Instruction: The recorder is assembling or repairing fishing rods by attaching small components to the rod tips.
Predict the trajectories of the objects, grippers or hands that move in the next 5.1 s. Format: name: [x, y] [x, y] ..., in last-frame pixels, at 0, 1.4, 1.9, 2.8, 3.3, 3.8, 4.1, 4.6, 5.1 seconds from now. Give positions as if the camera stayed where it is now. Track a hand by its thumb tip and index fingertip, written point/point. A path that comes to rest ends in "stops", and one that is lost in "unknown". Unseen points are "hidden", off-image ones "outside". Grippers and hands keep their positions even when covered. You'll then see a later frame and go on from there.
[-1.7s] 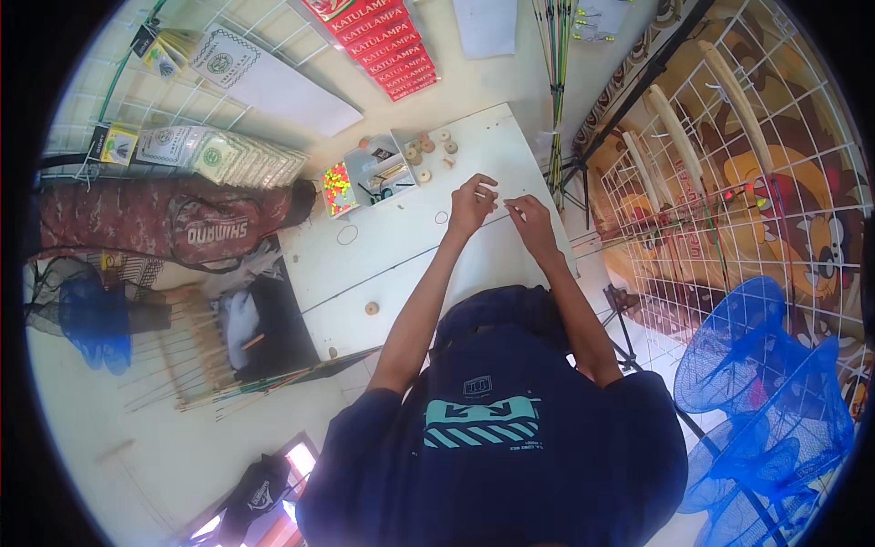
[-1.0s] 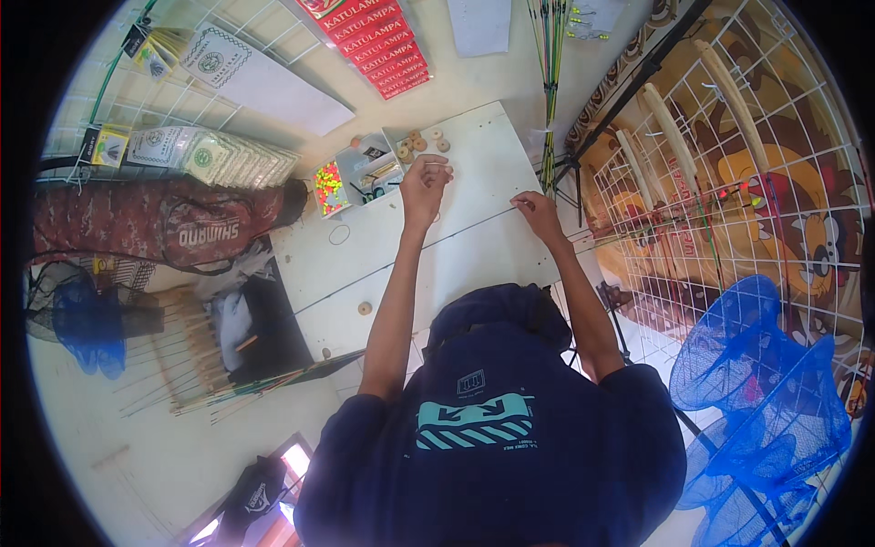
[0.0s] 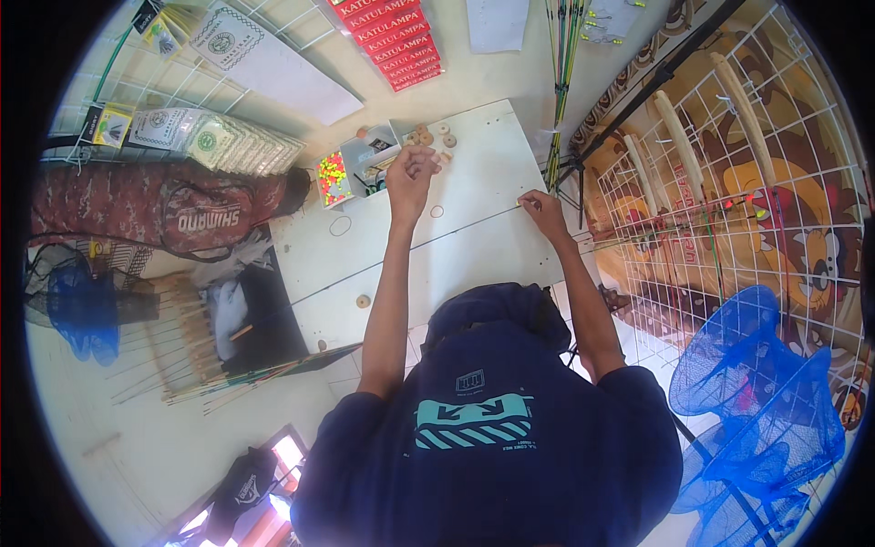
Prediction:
left hand: [434, 160]/[431, 153] [426, 168]/[424, 164] [467, 197]/[466, 189] [429, 250]/[424, 245] [392, 252]/[390, 251] [378, 252]/[374, 249] [450, 236]/[446, 223] [457, 236]/[454, 231] [447, 225]/[446, 226]
right hand: [521, 203]/[520, 200] [527, 202]/[526, 199] [481, 198]/[477, 189] [519, 192]/[517, 188] [525, 187]/[524, 183] [532, 190]/[531, 187] [512, 218]/[510, 215] [505, 228]/[507, 226] [496, 223]/[498, 220]

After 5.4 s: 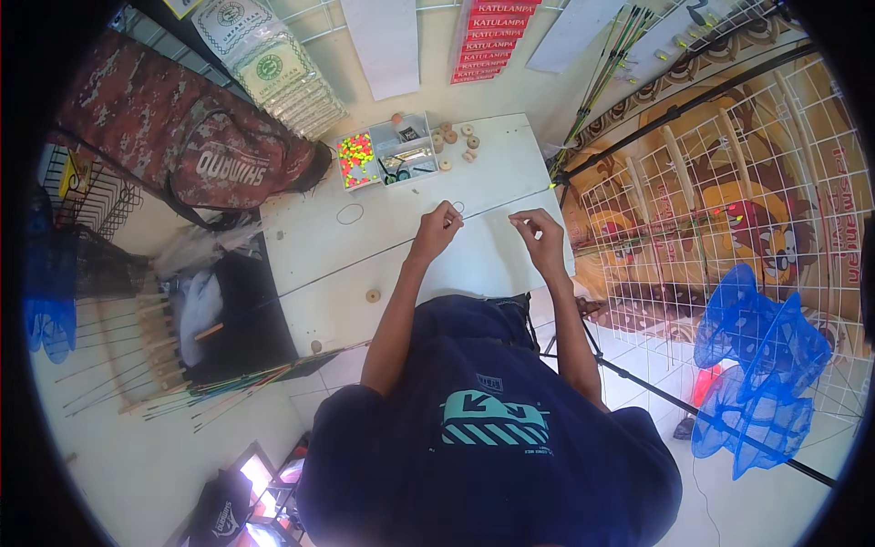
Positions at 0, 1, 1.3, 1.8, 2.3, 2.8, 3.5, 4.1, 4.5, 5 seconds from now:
thin blue fishing rod: [387, 249] [375, 249] [376, 251] [376, 252] [376, 257] [376, 261] [383, 260] [381, 267] stops
left hand: [459, 219]/[455, 219] [444, 223]/[446, 216] [447, 225]/[448, 218] [449, 229]/[451, 221] [455, 231]/[454, 227] [436, 234]/[431, 222] [467, 234]/[464, 220] [454, 228]/[451, 224] [458, 226]/[455, 225] [481, 235]/[476, 229]
right hand: [516, 224]/[514, 217] [492, 213]/[468, 182] [495, 210]/[466, 182] [496, 211]/[465, 184] [488, 224]/[469, 196] [485, 231]/[467, 204] [486, 232]/[477, 210] [487, 236]/[480, 222] [481, 235]/[479, 227] [506, 237]/[505, 235]

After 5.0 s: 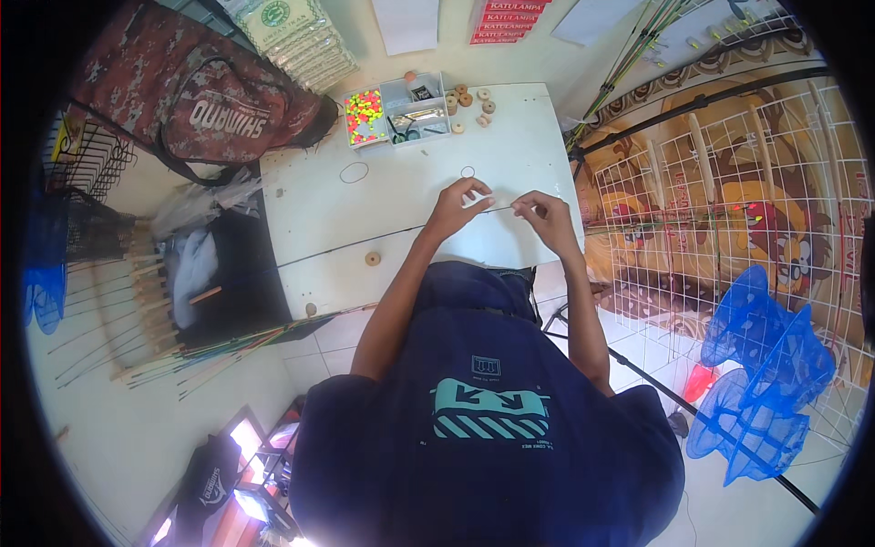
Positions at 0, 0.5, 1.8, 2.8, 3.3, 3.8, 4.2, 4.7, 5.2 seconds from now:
thin blue fishing rod: [386, 235] [386, 235] [380, 215] [378, 209] [392, 203] [393, 205] [390, 212] stops
left hand: [490, 203]/[486, 196] [476, 222]/[466, 215] [388, 220]/[396, 203] [480, 187]/[480, 166] [441, 178]/[437, 177] [391, 191]/[386, 191] [391, 209]/[390, 194] [492, 200]/[496, 172] [467, 199]/[467, 190]
right hand: [517, 207]/[516, 205] [589, 207]/[586, 205] [541, 186]/[540, 184] [503, 171]/[497, 165] [508, 165]/[502, 159] [519, 166]/[515, 160] [518, 170]/[517, 169] [523, 168]/[520, 168] [531, 163]/[528, 160]

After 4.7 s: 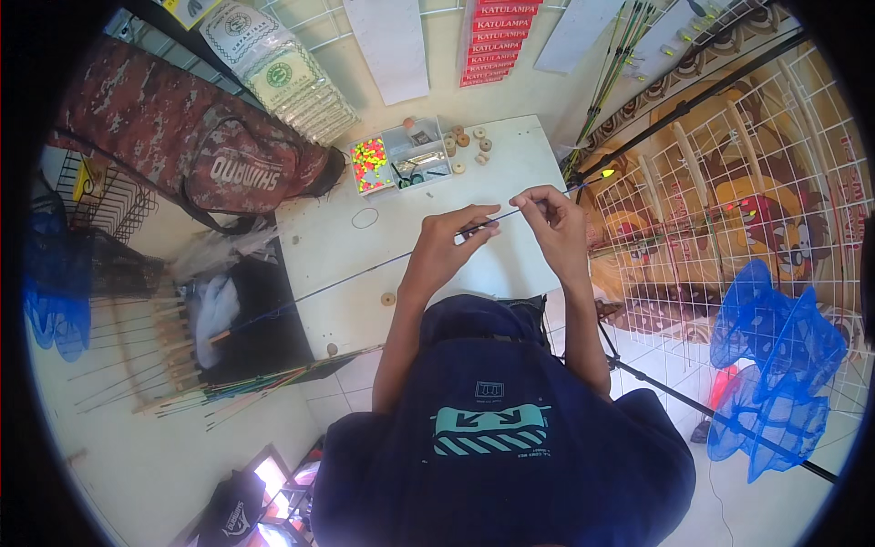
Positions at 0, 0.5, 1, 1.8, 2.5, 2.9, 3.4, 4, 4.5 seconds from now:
thin blue fishing rod: [402, 257] [399, 258] [396, 246] [391, 246] stops
left hand: [494, 235]/[497, 208] [472, 235]/[472, 227] [463, 227]/[463, 221] [461, 224]/[462, 217] [464, 224]/[463, 217] [463, 224]/[464, 214] [462, 223]/[462, 213] [461, 221]/[459, 206] [462, 221]/[458, 199]
right hand: [521, 202]/[518, 202] [528, 197]/[525, 194] [562, 225]/[562, 216] [496, 211]/[498, 203] [488, 207]/[491, 199] [493, 208]/[497, 200] [493, 210]/[498, 201] [485, 216]/[493, 210] [483, 220]/[489, 213]

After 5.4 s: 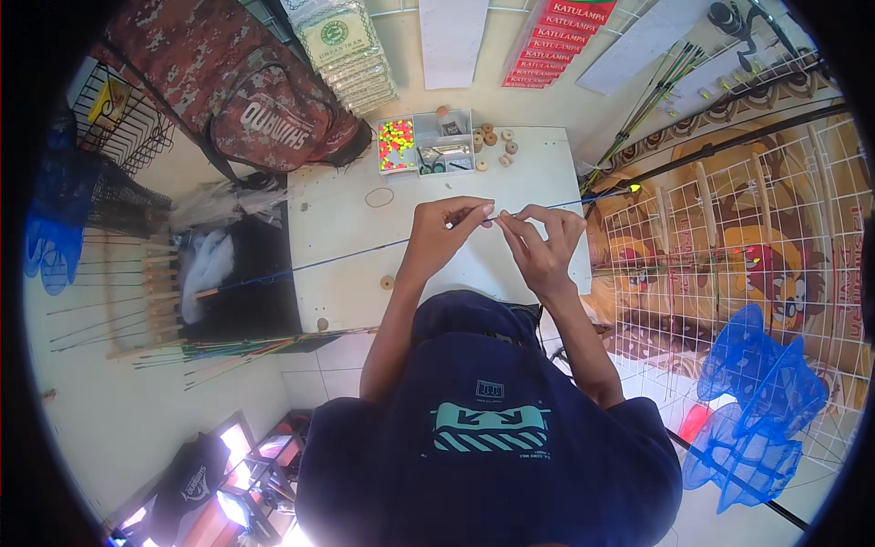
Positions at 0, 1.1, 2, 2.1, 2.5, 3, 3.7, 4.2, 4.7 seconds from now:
left hand: [486, 211]/[490, 205] [481, 200]/[476, 204] [458, 194]/[453, 196] [458, 194]/[453, 196] [463, 198]/[457, 201] [494, 210]/[492, 213] [506, 219]/[501, 220] [504, 227]/[498, 226] [499, 228]/[495, 230]

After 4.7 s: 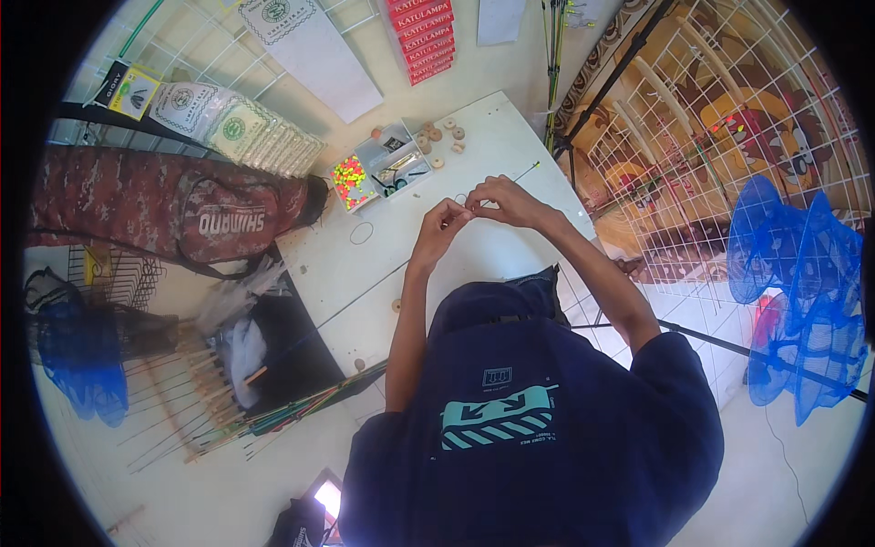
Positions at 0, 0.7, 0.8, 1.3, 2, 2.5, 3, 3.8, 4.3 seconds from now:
left hand: [469, 215]/[468, 218] [468, 221]/[467, 223] [467, 221]/[467, 223] [466, 220]/[466, 223] [466, 223]/[465, 225] [453, 216]/[452, 214] [462, 226]/[454, 218] [457, 220]/[449, 211] [457, 218]/[447, 208]
right hand: [474, 217]/[472, 212] [475, 220]/[462, 214] [474, 221]/[464, 217] [471, 226]/[468, 225] [471, 228]/[466, 229] [465, 223]/[462, 221] [465, 221]/[463, 219] [469, 219]/[467, 215] [468, 215]/[464, 211]

